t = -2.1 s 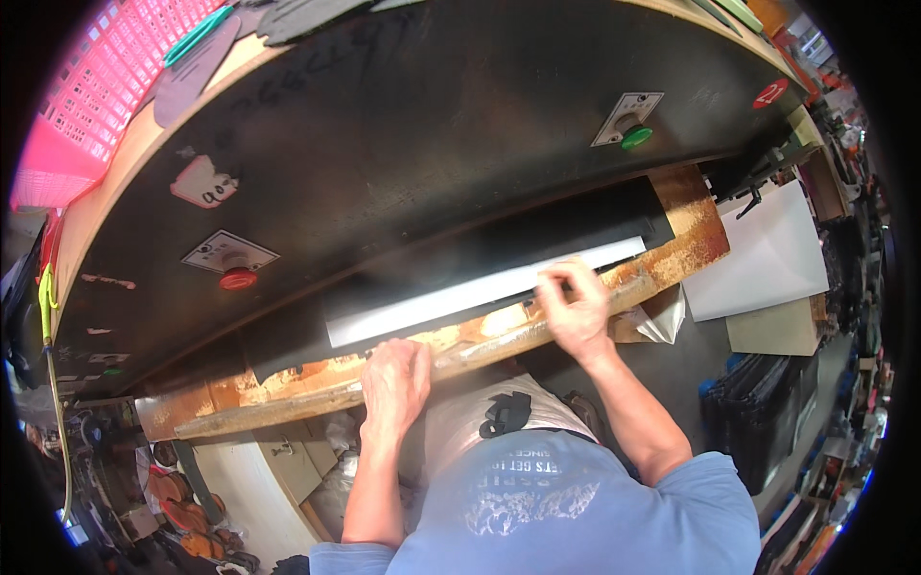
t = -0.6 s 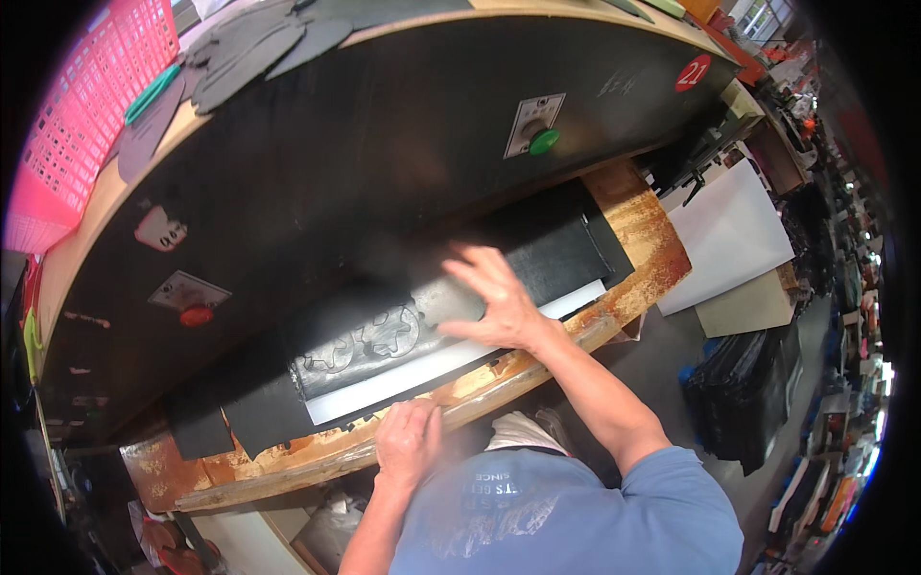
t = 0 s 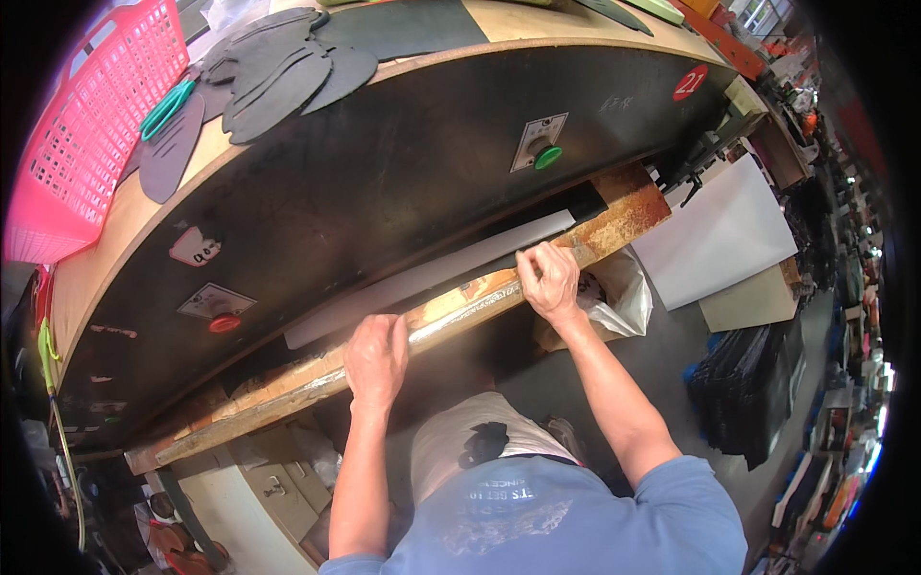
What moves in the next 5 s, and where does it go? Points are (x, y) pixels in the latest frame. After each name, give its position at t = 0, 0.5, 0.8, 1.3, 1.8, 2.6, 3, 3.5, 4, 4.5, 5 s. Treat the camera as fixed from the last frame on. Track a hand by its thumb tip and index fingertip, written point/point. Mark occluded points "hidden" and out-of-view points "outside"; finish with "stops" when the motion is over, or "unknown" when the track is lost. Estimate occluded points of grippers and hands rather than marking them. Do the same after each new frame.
wooden sliding press tray: (439, 310) (438, 302) (446, 317) (462, 384) (462, 384) (468, 366) (468, 357) (476, 329) (476, 328) (473, 372) (473, 372)
grey sole-shaped cutting die: hidden hidden hidden (427, 292) (494, 259) (476, 268) (486, 271) (476, 280) (469, 287) (462, 292) (503, 254)
glossy black material sheet: (419, 263) (419, 263) (419, 263) (435, 298) (443, 296) (432, 294) (432, 294) (434, 300) (437, 305) (439, 311) (434, 301)
left hand: (399, 324)/(394, 325) (400, 322)/(393, 327) (407, 342)/(401, 351) (396, 310)/(386, 278) (397, 315)/(386, 282) (408, 362)/(405, 348) (446, 372)/(441, 383) (440, 348)/(431, 361) (441, 352)/(433, 365) (426, 326)/(418, 309) (413, 329)/(406, 294)
right hand: (522, 248)/(531, 259) (518, 250)/(526, 257) (523, 266)/(527, 268) (425, 327)/(424, 266) (488, 306)/(488, 249) (470, 293)/(471, 248) (520, 193)/(529, 203) (528, 295)/(538, 301) (530, 294)/(536, 299) (451, 320)/(462, 262) (499, 300)/(506, 246)

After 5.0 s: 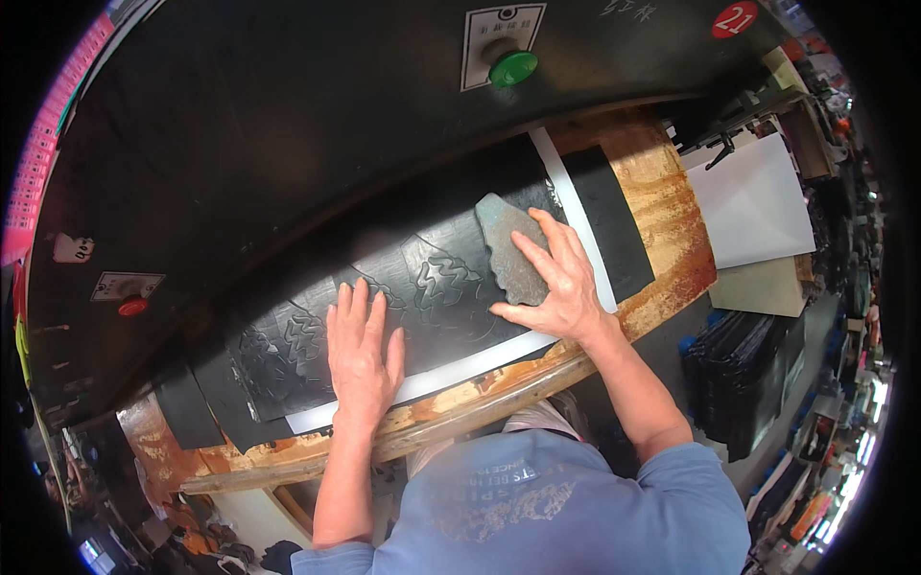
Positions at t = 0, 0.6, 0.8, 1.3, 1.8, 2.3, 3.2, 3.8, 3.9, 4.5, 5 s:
wooden sliding press tray: (460, 395) (460, 395) (466, 381) (460, 348) (465, 323) (460, 309) (464, 435) stops
grey sole-shaped cutting die: (514, 252) (516, 252) (516, 254) hidden hidden hidden (538, 359) (630, 294) (630, 305) stops
glossy black material sheet: (417, 295) (413, 299) (413, 299) (413, 299) (413, 299) (413, 299) (413, 299) (426, 384) (421, 396) (408, 446) (394, 491)
black sole-shaped cutouts: hidden hidden hidden hidden hidden hidden hidden hidden hidden (354, 448) (414, 423)
left hand: (390, 332)/(379, 292) (398, 375)/(400, 363) (450, 405)/(451, 405) (439, 385)/(435, 390) (435, 375)/(426, 377) (434, 371)/(422, 378) (474, 476)/(472, 483) (291, 433)/(290, 422) (296, 438)/(299, 428) (331, 449)/(330, 439) (358, 449)/(352, 424)
right hand: (502, 301)/(517, 232) (505, 303)/(521, 238) (504, 292)/(525, 234) (572, 266)/(582, 274) (551, 303)/(557, 306) (552, 314)/(555, 316) (528, 384)/(546, 332) (623, 304)/(644, 270) (618, 298)/(634, 268) (355, 464)/(344, 438) (411, 427)/(398, 408)

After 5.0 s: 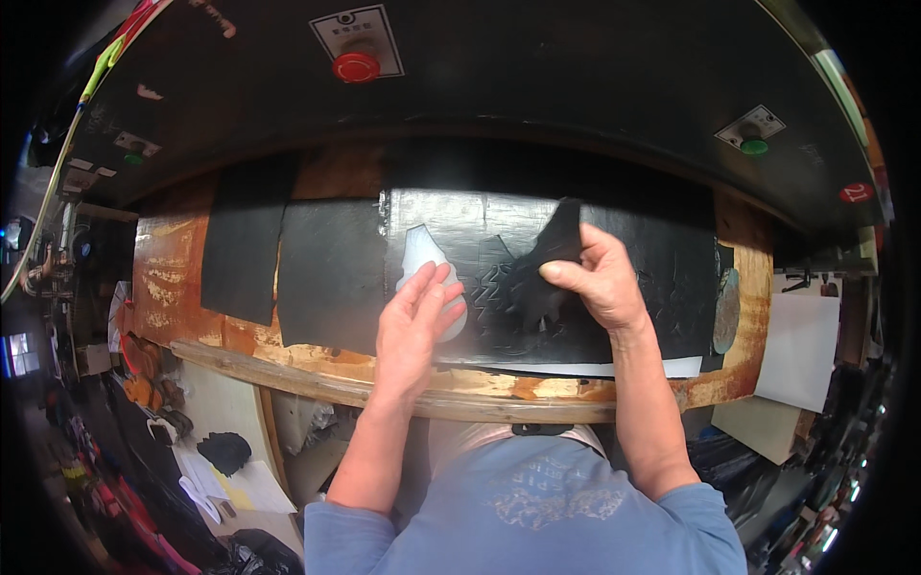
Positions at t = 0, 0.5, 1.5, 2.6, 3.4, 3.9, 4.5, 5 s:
glossy black material sheet: (518, 266) (518, 266) (518, 266) (584, 281) (654, 288) (654, 288) (637, 268) (631, 274)
black sole-shaped cutouts: (547, 270) (513, 293) (503, 332) (589, 293) (651, 315) (640, 299) stops
left hand: (441, 282)/(434, 266) (452, 279)/(432, 265) (452, 269)/(443, 241) (535, 268)/(539, 260) (502, 279)/(489, 253) (593, 264)/(588, 261) (591, 270)/(594, 260) (595, 265)/(608, 250)
right hand: (543, 271)/(538, 246) (505, 283)/(514, 243) (505, 332)/(514, 307) (587, 286)/(601, 257) (641, 312)/(648, 294) (631, 290)/(642, 273) (614, 286)/(640, 250) (615, 294)/(641, 243)

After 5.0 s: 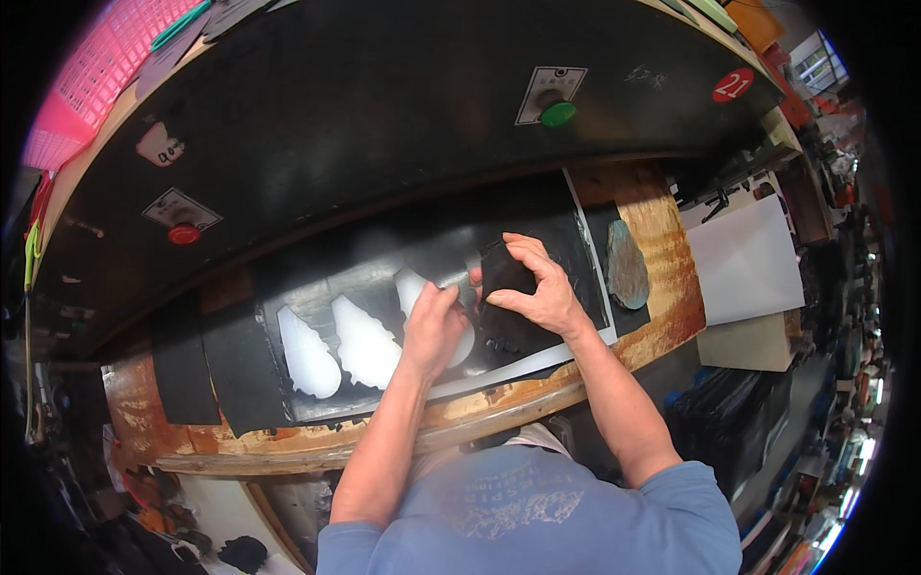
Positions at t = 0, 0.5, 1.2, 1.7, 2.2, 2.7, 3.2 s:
glossy black material sheet: (446, 287) (441, 291) (449, 305) (449, 305) (440, 300) (437, 307) (417, 319)
black sole-shaped cutouts: (511, 295) (498, 305) (566, 299) (552, 299) (554, 293) (627, 290) (505, 332)
left hand: (453, 285)/(464, 266) (461, 284)/(466, 269) (439, 311)/(428, 295) (507, 289)/(506, 281) (511, 279)/(523, 264) (508, 299)/(503, 281) (488, 346)/(479, 314)
right hand: (490, 302)/(498, 245) (483, 314)/(493, 277) (550, 285)/(556, 262) (534, 285)/(554, 258) (538, 297)/(547, 259) (617, 279)/(621, 265) (522, 314)/(521, 292)

